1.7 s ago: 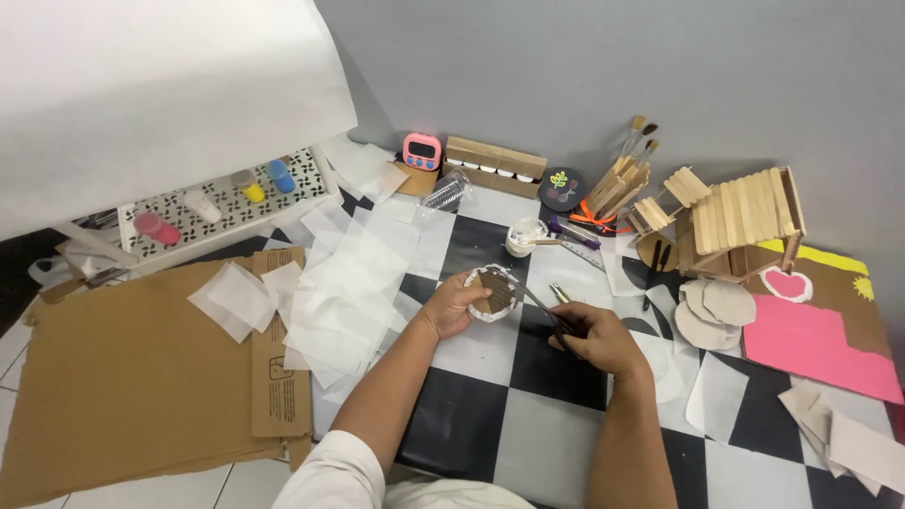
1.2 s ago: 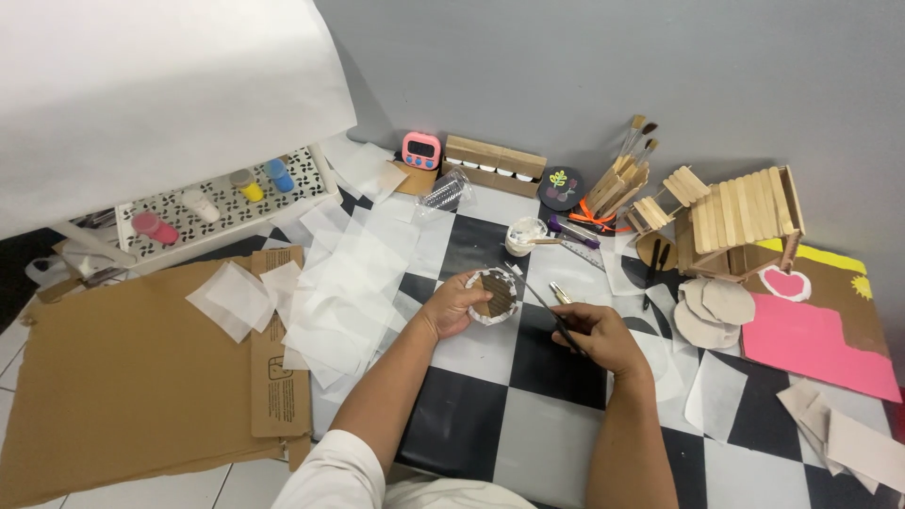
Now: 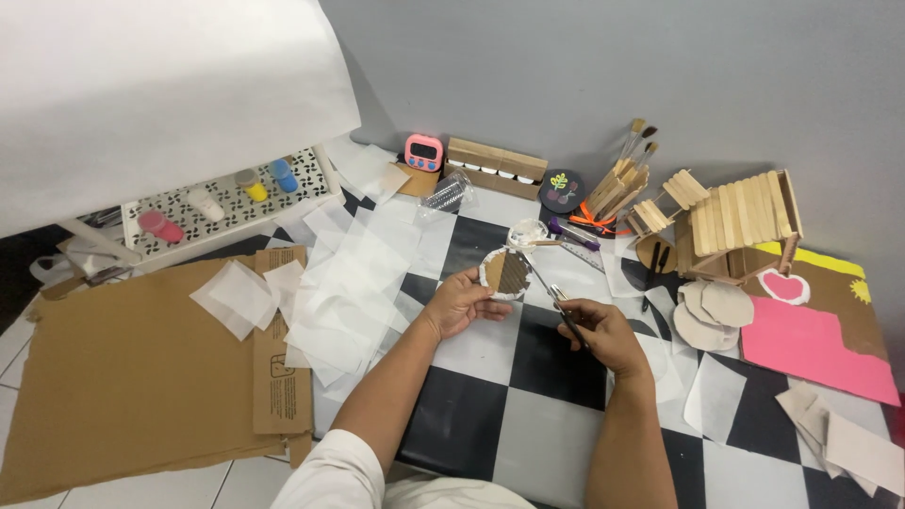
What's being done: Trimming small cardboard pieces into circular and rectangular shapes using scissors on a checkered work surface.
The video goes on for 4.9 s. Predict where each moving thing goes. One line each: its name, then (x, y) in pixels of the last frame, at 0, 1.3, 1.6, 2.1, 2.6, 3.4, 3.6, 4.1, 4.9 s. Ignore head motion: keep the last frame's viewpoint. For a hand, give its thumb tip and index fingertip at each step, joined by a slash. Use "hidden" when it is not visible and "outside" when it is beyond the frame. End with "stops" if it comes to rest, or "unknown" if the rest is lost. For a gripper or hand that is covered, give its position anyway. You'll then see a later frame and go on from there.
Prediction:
cardboard circle with white paper edge: (505, 274) (503, 272) (506, 278) (505, 279) (504, 280) (498, 295) (491, 296) (496, 299) (492, 292)
left hand: (496, 294)/(496, 278) (492, 292)/(496, 275) (492, 292)/(500, 273) (489, 290)/(499, 271) (489, 289)/(497, 271) (474, 290)/(496, 279) (478, 285)/(473, 260) (501, 310)/(480, 251) (491, 277)/(480, 253)
right hand: (557, 333)/(558, 306) (562, 333)/(561, 304) (554, 335)/(558, 305) (561, 338)/(561, 310) (562, 338)/(561, 311) (572, 326)/(568, 292) (571, 328)/(568, 295) (563, 328)/(562, 298) (547, 332)/(538, 313)

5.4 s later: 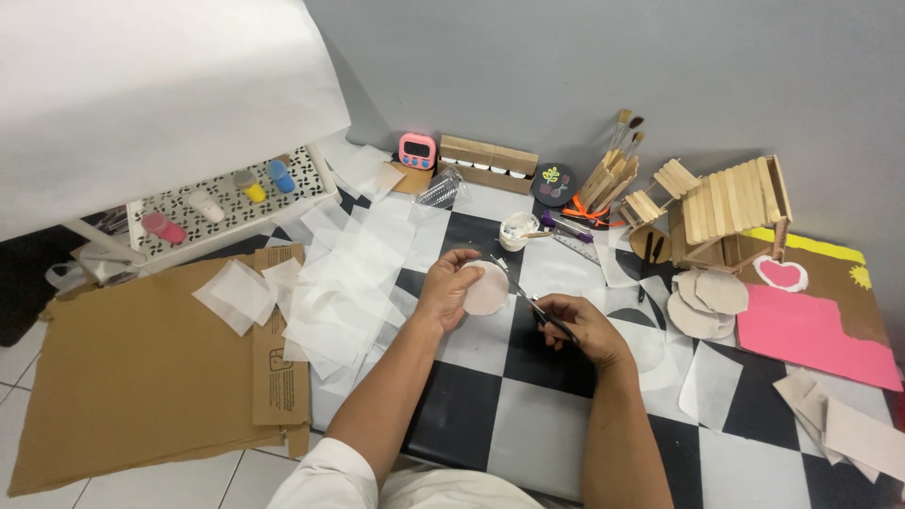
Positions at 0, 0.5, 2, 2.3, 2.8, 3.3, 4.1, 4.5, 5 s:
cardboard circle with white paper edge: (484, 287) (486, 287) (486, 279) (486, 270) (481, 263) (483, 263) (488, 266) (486, 265) (483, 261)
black-handled scissors: (536, 307) (537, 308) (535, 298) (539, 287) (524, 296) (526, 294) (531, 294) (532, 295) (535, 284)
left hand: (486, 274)/(477, 256) (488, 275)/(480, 257) (486, 267)/(473, 255) (473, 252)/(468, 249) (460, 247)/(455, 249) (464, 249)/(459, 250) (473, 255)/(462, 255) (472, 253)/(462, 252) (478, 256)/(454, 243)
right hand: (539, 328)/(530, 312) (538, 330)/(531, 311) (538, 327)/(532, 303) (534, 317)/(534, 294) (520, 322)/(518, 307) (521, 315)/(517, 304) (523, 314)/(522, 302) (527, 318)/(527, 305) (532, 307)/(527, 296)

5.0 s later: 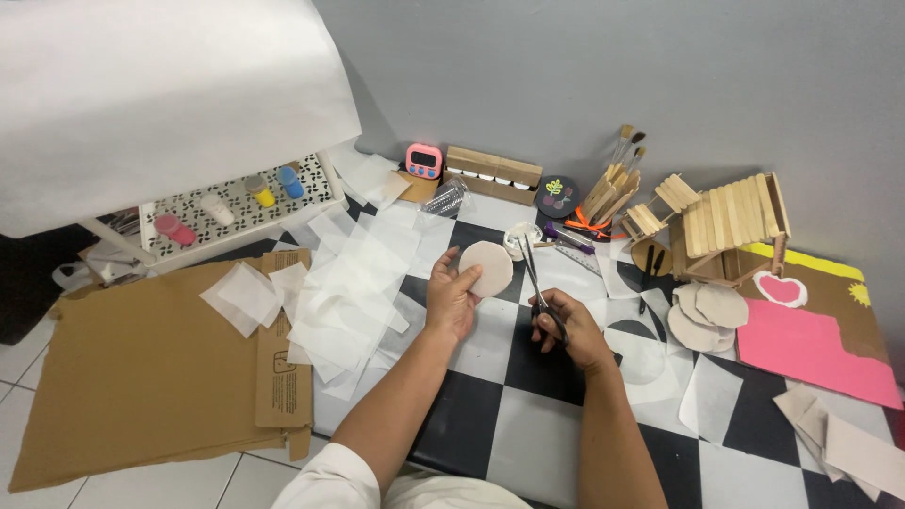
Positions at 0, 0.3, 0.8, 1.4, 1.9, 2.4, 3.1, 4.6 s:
cardboard circle with white paper edge: (486, 269) (493, 266) (489, 299) stops
left hand: (481, 264)/(459, 251) (478, 281)/(480, 275) (475, 266)/(476, 265) (472, 252)/(472, 257) (488, 257)/(488, 254) (496, 254)/(496, 252) (477, 254)/(482, 247) (468, 254)/(471, 244)
right hand: (534, 315)/(529, 305) (521, 316)/(535, 287) (544, 317)/(546, 278) (545, 317)/(542, 280) (551, 319)/(548, 282) (546, 322)/(539, 283) (555, 318)/(552, 283) (564, 328)/(567, 293)

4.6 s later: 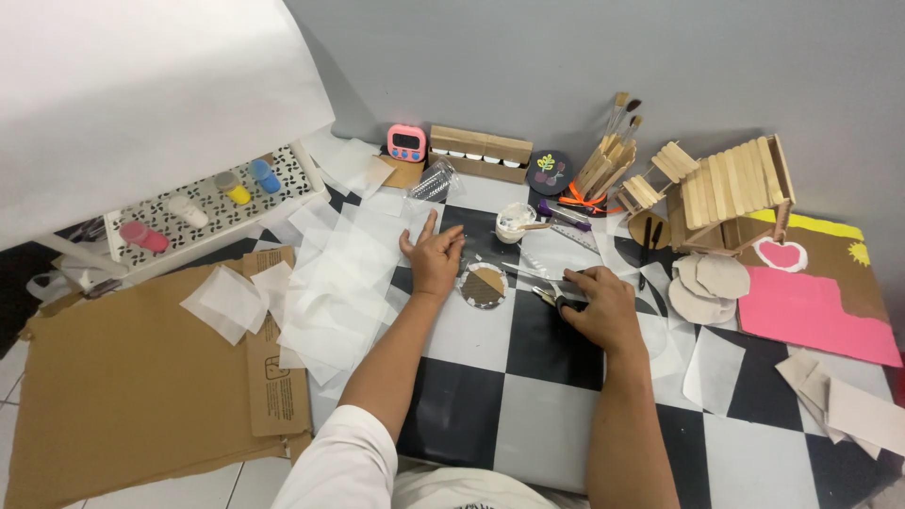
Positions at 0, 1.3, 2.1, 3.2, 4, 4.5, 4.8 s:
cardboard circle with white paper edge: (484, 286) (481, 289) (483, 293) (477, 293) (477, 295) (488, 300) (507, 258)
black-handled scissors: (549, 280) (578, 283) stops
left hand: (461, 240)/(463, 229) (457, 283)/(476, 256) (497, 324)/(506, 273) (476, 304)/(473, 254) (485, 312)/(457, 242) (485, 312)/(488, 257) (488, 275)/(475, 259)
right hand: (564, 310)/(565, 274) (500, 309)/(500, 285) (495, 309)/(493, 283) (501, 297)/(507, 298) (497, 307)/(496, 272) (498, 298)/(500, 278) (523, 276)/(530, 273)

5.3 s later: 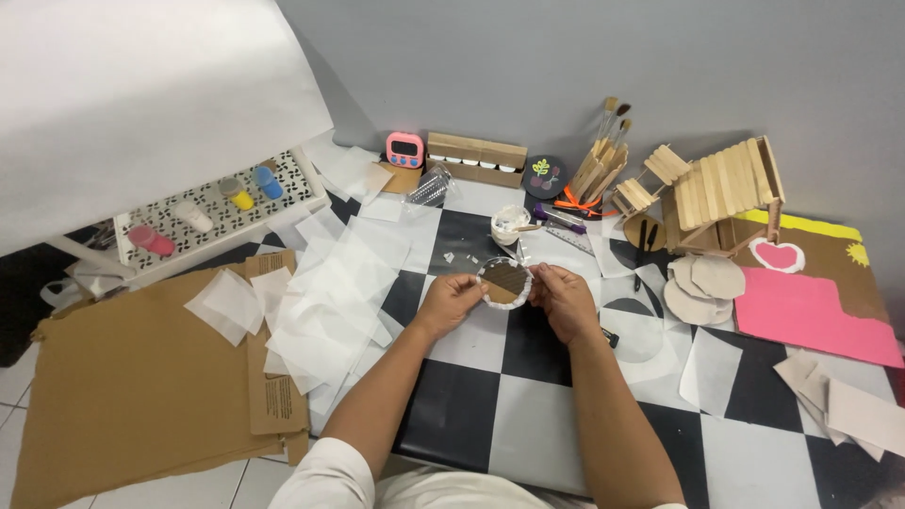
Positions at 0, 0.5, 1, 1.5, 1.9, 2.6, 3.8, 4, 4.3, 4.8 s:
cardboard circle with white paper edge: (505, 283) (502, 287) (490, 265) (496, 272) (491, 266) (482, 263) (497, 278) (490, 271) (482, 265) (491, 271)
left hand: (491, 286)/(493, 291) (488, 291)/(490, 294) (476, 273)/(477, 281) (486, 283)/(488, 289) (479, 273)/(482, 279) (489, 277)/(480, 288) (493, 298)/(481, 312) (491, 285)/(487, 296) (492, 280)/(490, 288) (492, 290)/(482, 302)
right hand: (538, 265)/(526, 270) (522, 274)/(524, 282) (531, 269)/(519, 270) (519, 286)/(518, 287) (519, 279)/(513, 277) (550, 263)/(545, 269) (524, 278)/(520, 282) (535, 269)/(515, 274) (513, 284)/(506, 282) (512, 285)/(508, 292)

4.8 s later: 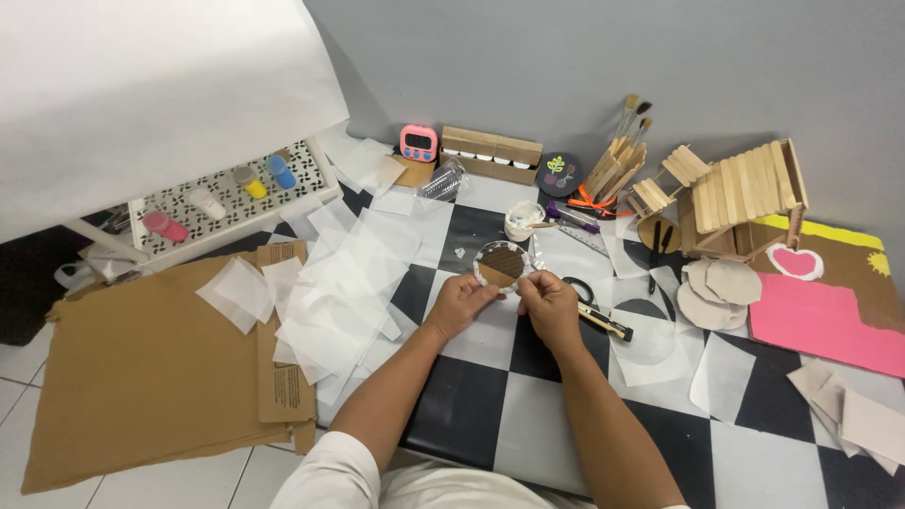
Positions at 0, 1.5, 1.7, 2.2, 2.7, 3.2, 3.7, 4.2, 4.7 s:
cardboard circle with white paper edge: (502, 267) (497, 260) (494, 258) (500, 263) (498, 261) (465, 251) (455, 256) (453, 246) (452, 249)
black-handled scissors: (553, 274) (553, 274) (553, 274) (553, 274) (553, 274) (537, 279) (557, 279) (581, 249) (506, 282)
left hand: (502, 286)/(492, 298) (492, 271)/(495, 275) (488, 271)/(491, 274) (496, 274)/(497, 279) (499, 274)/(501, 283) (473, 270)/(463, 259) (472, 266)/(473, 260) stops
right hand: (522, 281)/(517, 289) (542, 269)/(532, 255) (540, 264)/(540, 272) (525, 274)/(521, 280) (554, 265)/(536, 256) (544, 300)/(553, 280) (573, 296)/(577, 278) (562, 265)/(589, 241) (507, 303)/(518, 269)

